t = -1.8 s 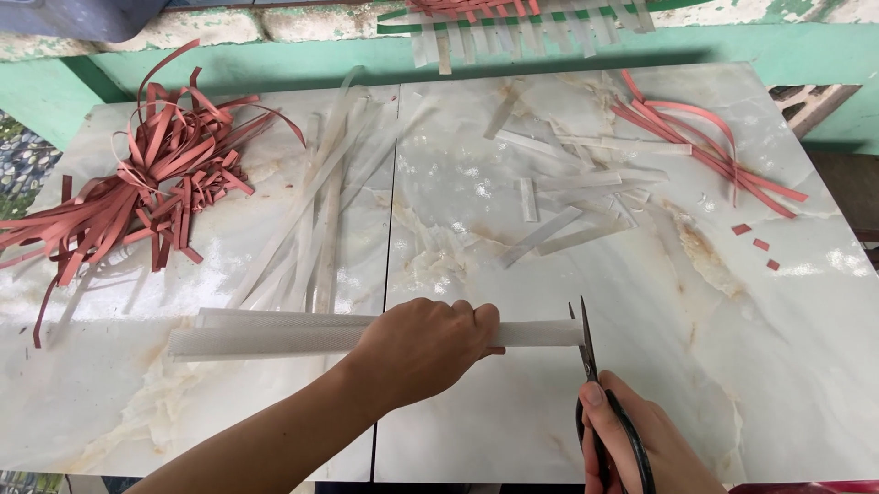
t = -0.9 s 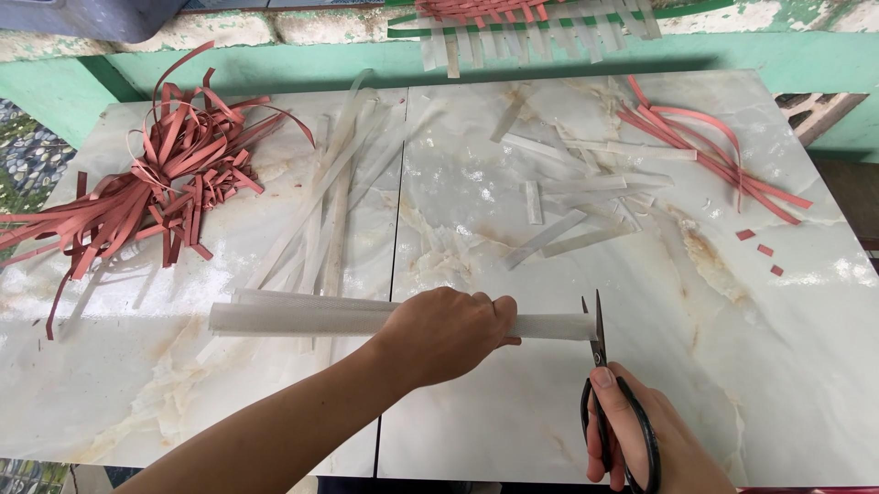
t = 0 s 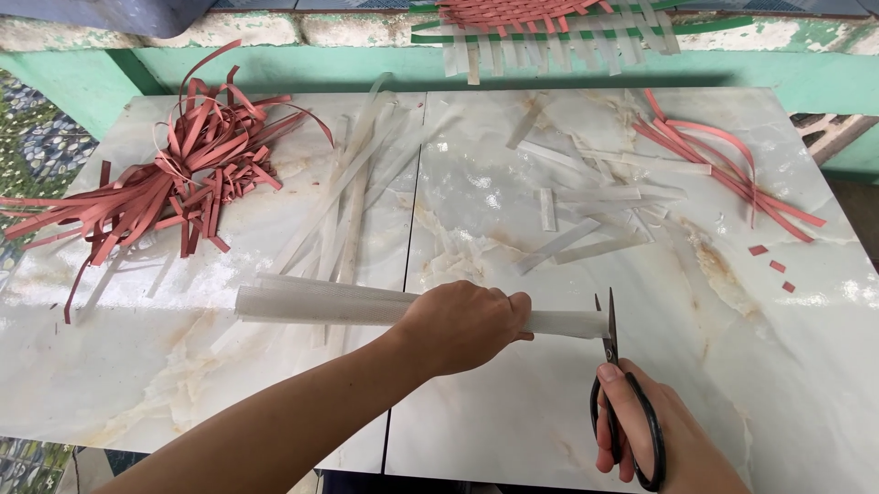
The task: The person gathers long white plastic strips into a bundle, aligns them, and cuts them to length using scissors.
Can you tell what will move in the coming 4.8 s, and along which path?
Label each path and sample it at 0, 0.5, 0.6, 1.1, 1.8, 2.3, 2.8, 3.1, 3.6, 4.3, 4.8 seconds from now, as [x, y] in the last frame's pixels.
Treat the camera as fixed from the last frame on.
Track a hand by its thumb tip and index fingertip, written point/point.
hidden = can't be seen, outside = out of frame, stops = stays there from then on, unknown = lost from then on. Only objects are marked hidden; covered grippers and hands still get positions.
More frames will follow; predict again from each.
bundle of white plastic strips: [419, 312] [421, 306] [418, 309] [426, 315] [421, 312] [425, 315] [428, 311] [425, 312] [428, 309] [437, 319] [408, 305]
black scissors: [615, 373] [612, 377] [611, 380] [618, 373] [614, 378] [618, 369] [618, 379] [620, 375] [624, 371] [631, 346] [689, 323]
left hand: [525, 334]/[491, 321] [526, 336]/[491, 322] [525, 337]/[491, 324] [532, 340]/[497, 326] [526, 341]/[492, 327] [529, 341]/[494, 326] [527, 339]/[493, 325] [530, 341]/[495, 328] [529, 336]/[497, 323] [535, 349]/[508, 331] [512, 320]/[476, 307]
right hand: [604, 363]/[606, 427] [600, 371]/[601, 430] [599, 373]/[599, 429] [606, 358]/[600, 420] [600, 366]/[600, 426] [605, 352]/[608, 426] [603, 367]/[607, 433] [607, 363]/[605, 421] [610, 360]/[617, 426] [617, 333]/[628, 407] [663, 346]/[711, 367]

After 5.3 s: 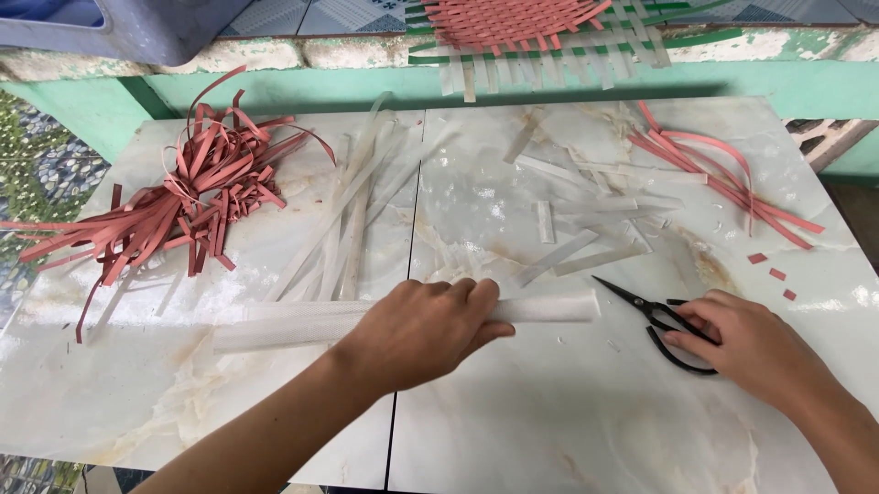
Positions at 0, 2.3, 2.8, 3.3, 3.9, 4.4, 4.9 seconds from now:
bundle of white plastic strips: [409, 317] [624, 490] [604, 474] [626, 410] [531, 261] [534, 270] [542, 281]
right hand: [668, 338]/[678, 329] [595, 433]/[577, 443] [566, 456]/outside [564, 386]/[567, 422] [479, 219]/[493, 304] [478, 211]/[513, 302] [482, 212]/[533, 277]

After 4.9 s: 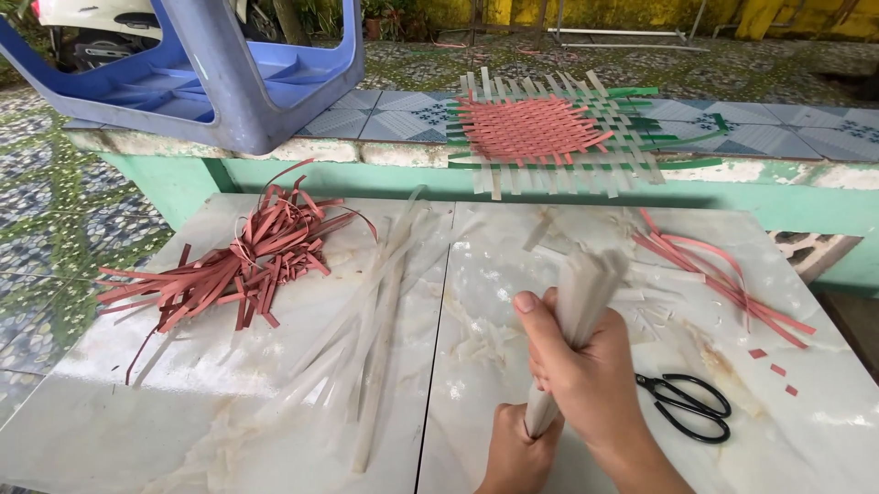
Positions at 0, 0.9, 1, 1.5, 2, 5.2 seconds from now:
bundle of white plastic strips: [563, 364] [552, 372] [550, 372] [536, 350] [600, 347] outside
left hand: [560, 415]/[522, 440] [544, 430]/[514, 444] [540, 428]/[510, 442] [541, 420]/[514, 446] [605, 464]/[575, 476] unknown
right hand: [520, 300]/[561, 357] [512, 317]/[550, 374] [508, 317]/[546, 372] [483, 333]/[513, 373] [552, 333]/[591, 381] [629, 456]/outside

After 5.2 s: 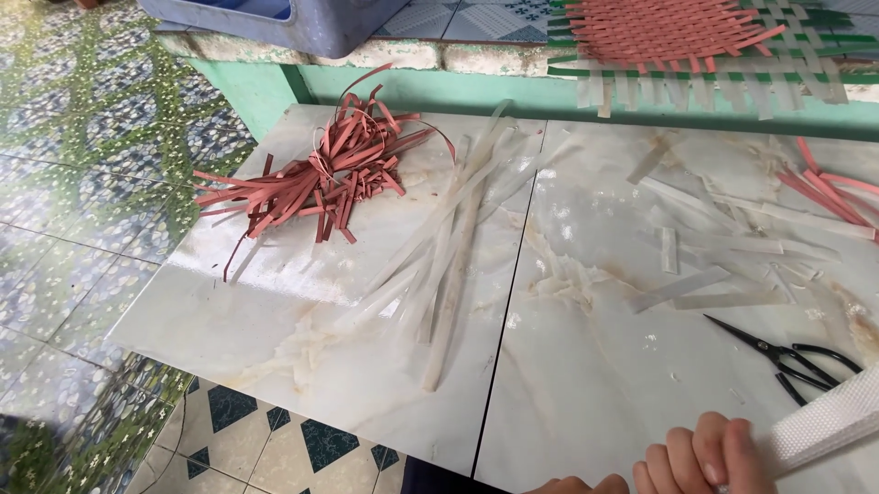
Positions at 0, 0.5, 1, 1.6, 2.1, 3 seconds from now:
bundle of white plastic strips: [735, 469] [746, 459] [754, 451] [705, 451] [732, 439] [753, 452]
long white plastic strip: [456, 263] [446, 260] [530, 377] [755, 395] [792, 399] [814, 388]

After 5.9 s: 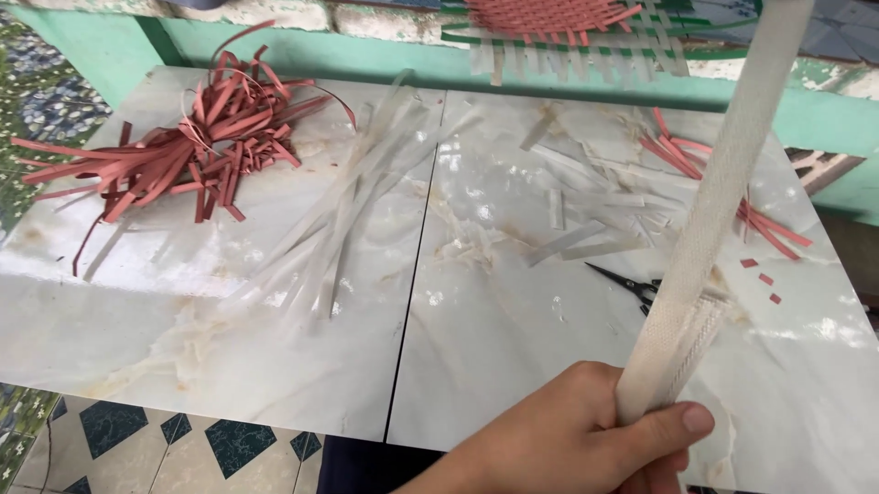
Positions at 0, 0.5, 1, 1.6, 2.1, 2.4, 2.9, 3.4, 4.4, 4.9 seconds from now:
bundle of white plastic strips: [659, 405] [664, 410] [534, 386] [551, 376] [581, 389] [597, 416] [548, 426] [504, 382] [453, 384] [421, 361]
long white plastic strip: [680, 302] [721, 341] [669, 408] [659, 405] [679, 402] [776, 426] [718, 403] [628, 351] [552, 345] [513, 315]
left hand: [706, 421]/[668, 477] [735, 421]/[645, 465] [599, 364]/[586, 375] [615, 368]/[604, 376] [656, 419]/[636, 406] [648, 452]/[662, 451] [614, 431]/[619, 441] [542, 368]/[554, 380] [503, 356]/[513, 361] [448, 342]/[475, 341]

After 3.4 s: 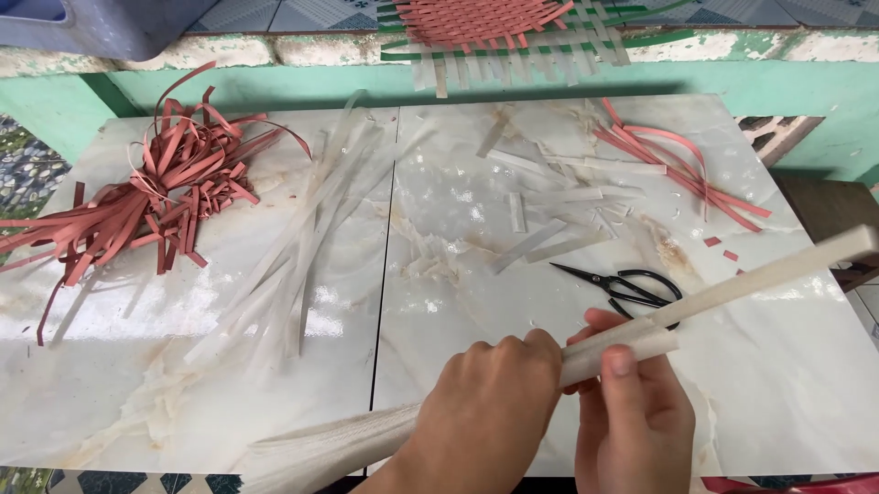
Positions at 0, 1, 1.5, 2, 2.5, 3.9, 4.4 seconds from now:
bundle of white plastic strips: [474, 398] [428, 404] [391, 387] [370, 365] [399, 356] [389, 340] [430, 279]
black scissors: [615, 287] [615, 287] [619, 289] [658, 326] [588, 378] [565, 367] [578, 297]
long white plastic strip: [591, 350] [523, 350] [479, 326] [487, 302] [505, 314] [477, 321] [509, 256]
left hand: [513, 376]/[525, 388] [477, 368]/[487, 372] [417, 362]/[444, 359] [453, 352]/[429, 336] [479, 354]/[455, 340] [481, 342]/[459, 331] [508, 279]/[489, 273]
right hand: [617, 348]/[591, 317] [544, 346]/[531, 334] [633, 311]/[635, 279] [667, 360]/[669, 354] [608, 403]/[587, 441] [553, 370]/[572, 427] [579, 286]/[576, 355]

